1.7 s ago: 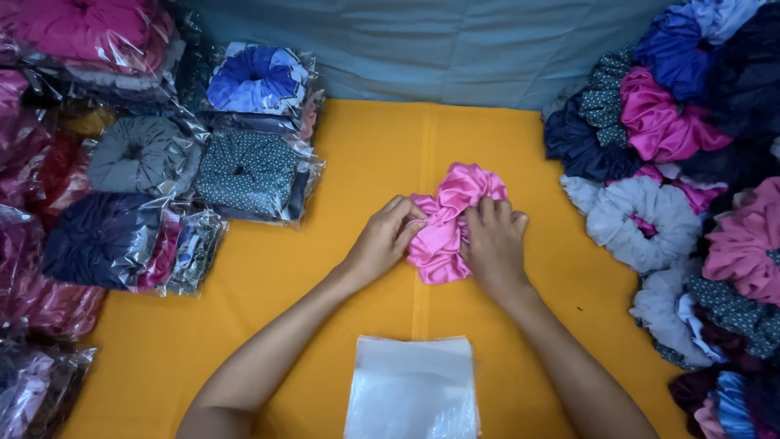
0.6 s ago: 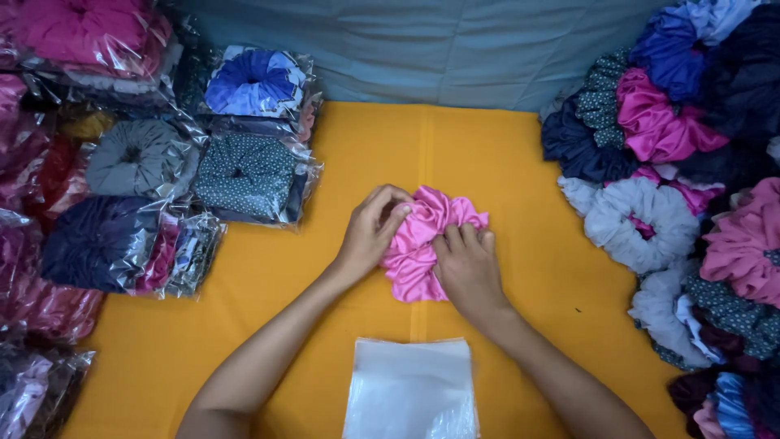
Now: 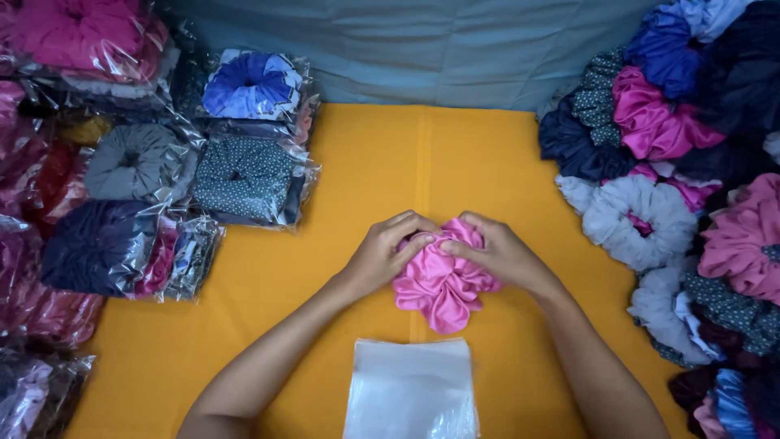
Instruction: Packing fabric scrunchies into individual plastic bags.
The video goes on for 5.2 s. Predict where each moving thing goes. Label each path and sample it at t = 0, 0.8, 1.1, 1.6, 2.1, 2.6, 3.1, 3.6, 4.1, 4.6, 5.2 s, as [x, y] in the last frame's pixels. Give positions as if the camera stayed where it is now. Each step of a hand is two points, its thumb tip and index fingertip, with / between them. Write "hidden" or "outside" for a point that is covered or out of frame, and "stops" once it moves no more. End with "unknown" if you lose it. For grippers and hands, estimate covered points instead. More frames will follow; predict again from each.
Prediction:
pink satin scrunchie: [446, 276] [442, 247] [436, 248] [441, 254] [443, 260] [446, 240] [447, 247] [445, 245] [434, 237] stops
left hand: [436, 235]/[440, 233] [403, 212]/[409, 209] [403, 218]/[411, 217] [437, 256]/[419, 223] [427, 249]/[424, 244] [417, 236]/[412, 242] [414, 235]/[419, 229] [410, 230]/[410, 223] [398, 212]/[393, 201] [391, 202]/[384, 204] [429, 239]/[430, 220]
right hand: [445, 250]/[451, 243] [486, 218]/[473, 203] [463, 221]/[445, 201] [460, 220]/[455, 214] [450, 227]/[436, 219] [460, 220]/[462, 215] [478, 212]/[477, 207] [485, 203]/[483, 201] [439, 240]/[459, 191] [468, 218]/[469, 214] [451, 225]/[444, 221]

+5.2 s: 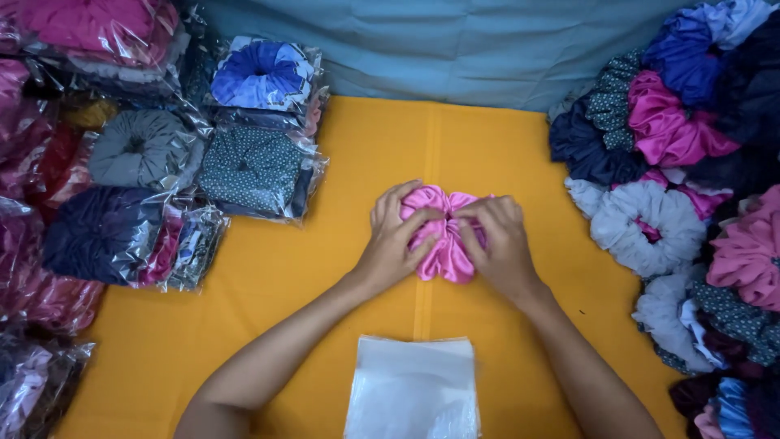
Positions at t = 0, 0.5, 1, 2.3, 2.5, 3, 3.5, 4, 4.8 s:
pink satin scrunchie: [446, 232] [443, 253] [443, 268] [440, 226] [447, 223] [446, 230] [437, 234] [432, 236] [503, 212]
clear plastic bag: hidden hidden hidden hidden hidden hidden [416, 387] [419, 369] [442, 319]
left hand: [439, 237]/[440, 218] [425, 221]/[411, 218] [435, 255]/[438, 235] [411, 218]/[418, 198] [419, 245]/[424, 229] [417, 233]/[422, 225] [419, 318]/[417, 313] [413, 326]/[421, 325] [425, 266]/[434, 264]
right hand: [461, 224]/[455, 220] [458, 228]/[473, 223] [450, 233]/[451, 225] [445, 250]/[437, 248] [438, 283]/[428, 260] [432, 350]/[430, 325] [434, 349]/[441, 347] [462, 265]/[446, 259] [524, 213]/[512, 185]

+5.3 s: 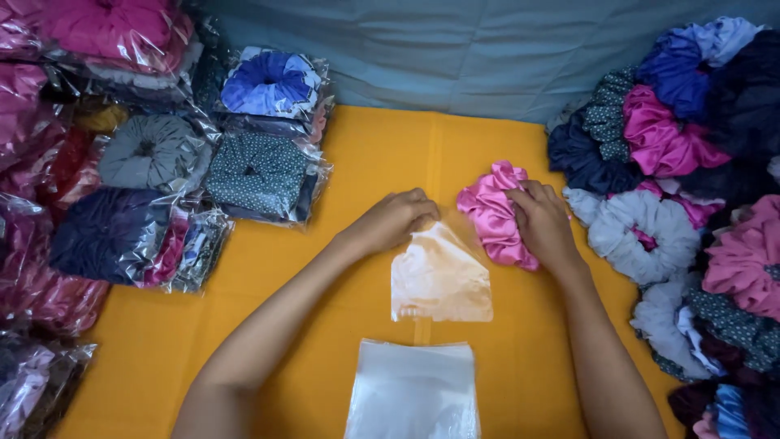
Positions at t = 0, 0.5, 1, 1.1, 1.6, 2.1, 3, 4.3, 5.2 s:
pink satin scrunchie: [498, 215] [549, 206] [480, 266] [458, 287] [448, 295] [449, 295] [458, 259] [456, 210] [453, 199]
clear plastic bag: [441, 268] [452, 229] [444, 225] [444, 221] [445, 218] [440, 215] [448, 210] [442, 202] [437, 193]
left hand: [425, 222]/[436, 221] [431, 205]/[447, 198] [439, 266]/[436, 252] [433, 259]/[431, 252] [438, 235]/[438, 230] [438, 251]/[448, 243] [435, 256]/[465, 239] [416, 239]/[415, 222] [417, 232]/[413, 215]
right hand: [518, 209]/[505, 199] [579, 202]/[570, 188] [500, 259]/[490, 245] [478, 277]/[461, 264] [451, 294]/[436, 286] [452, 291]/[440, 281] [452, 278]/[442, 239] [432, 253]/[435, 233] [435, 247]/[434, 235]

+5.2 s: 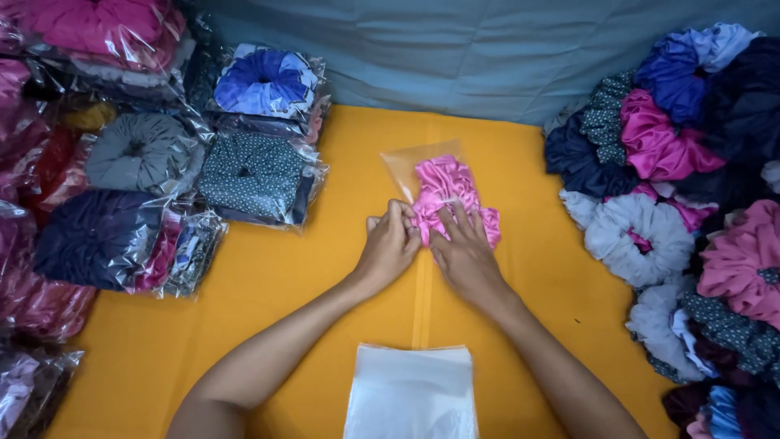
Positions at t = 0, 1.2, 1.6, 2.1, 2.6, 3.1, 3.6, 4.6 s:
pink satin scrunchie: [451, 201] [436, 196] [461, 216] [452, 194] [454, 199] [455, 196] stops
clear plastic bag: [435, 195] [427, 193] [457, 205] [450, 199] [454, 202] [455, 202] [447, 199] [453, 203]
left hand: [415, 235]/[411, 218] [415, 233]/[413, 210] [421, 242]/[423, 220] [421, 243]/[422, 224] [415, 240]/[415, 225] [415, 240]/[416, 226] [418, 240]/[417, 226] [445, 291]/[447, 257]
right hand: [433, 250]/[432, 238] [429, 240]/[426, 214] [442, 244]/[446, 222] [430, 221]/[429, 197] [447, 227]/[441, 195] [427, 221]/[433, 187] [428, 207]/[418, 171] [438, 235]/[429, 197]

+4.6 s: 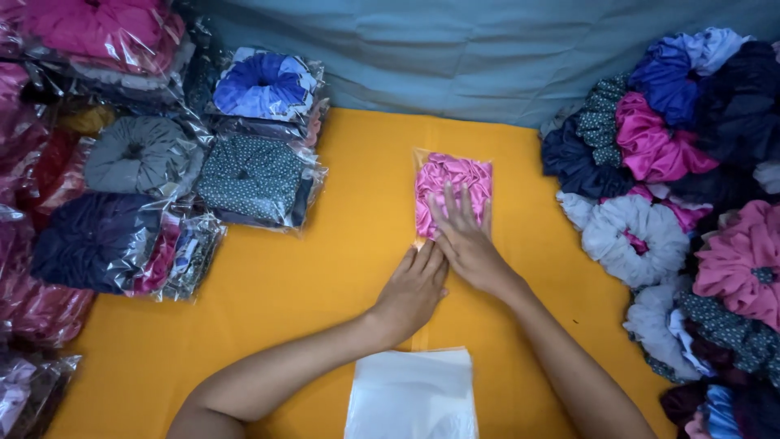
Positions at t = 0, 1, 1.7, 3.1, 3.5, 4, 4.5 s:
left hand: [446, 292]/[446, 258] [447, 291]/[447, 257] [477, 198]/[487, 179] [469, 217]/[486, 199] [466, 219]/[482, 205] [463, 213]/[481, 209] [461, 225]/[482, 214]
right hand: [438, 236]/[429, 198] [432, 215]/[419, 179] [426, 231]/[421, 208] [427, 254]/[426, 227] [420, 251]/[430, 224] [424, 266]/[434, 235] [428, 263]/[456, 225]

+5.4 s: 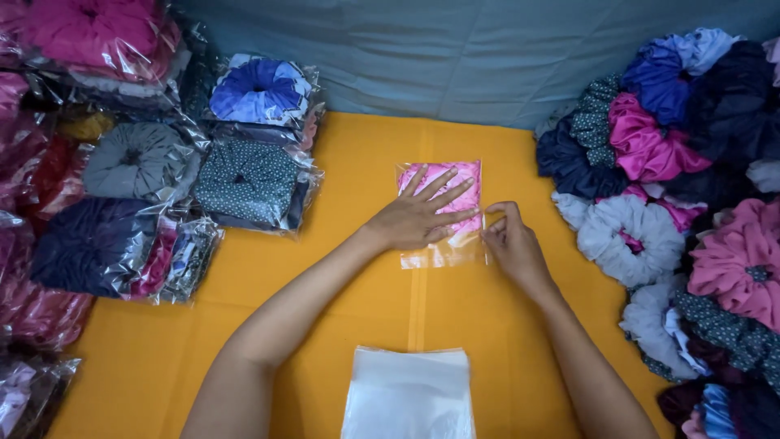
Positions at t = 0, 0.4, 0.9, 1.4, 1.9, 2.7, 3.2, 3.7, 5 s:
pink satin scrunchie: [441, 196] [442, 197] [442, 198] [446, 198] [450, 196] [456, 196] stops
clear plastic bag: [441, 213] [441, 213] [442, 209] [445, 201] [448, 198] [455, 196] stops
left hand: [452, 232]/[475, 215] [452, 230]/[474, 213] [453, 231]/[475, 215] [434, 243]/[429, 234] [420, 230]/[419, 225] [424, 225]/[419, 223] [431, 223]/[420, 219] [423, 217]/[413, 205] [416, 222]/[426, 203]
right hand: [487, 236]/[492, 212] [492, 240]/[475, 236] [481, 244]/[478, 241] [482, 228]/[483, 222] [483, 221]/[484, 215] [497, 217]/[495, 215] [500, 218]/[503, 215] [501, 218]/[499, 212] [493, 234]/[485, 210]

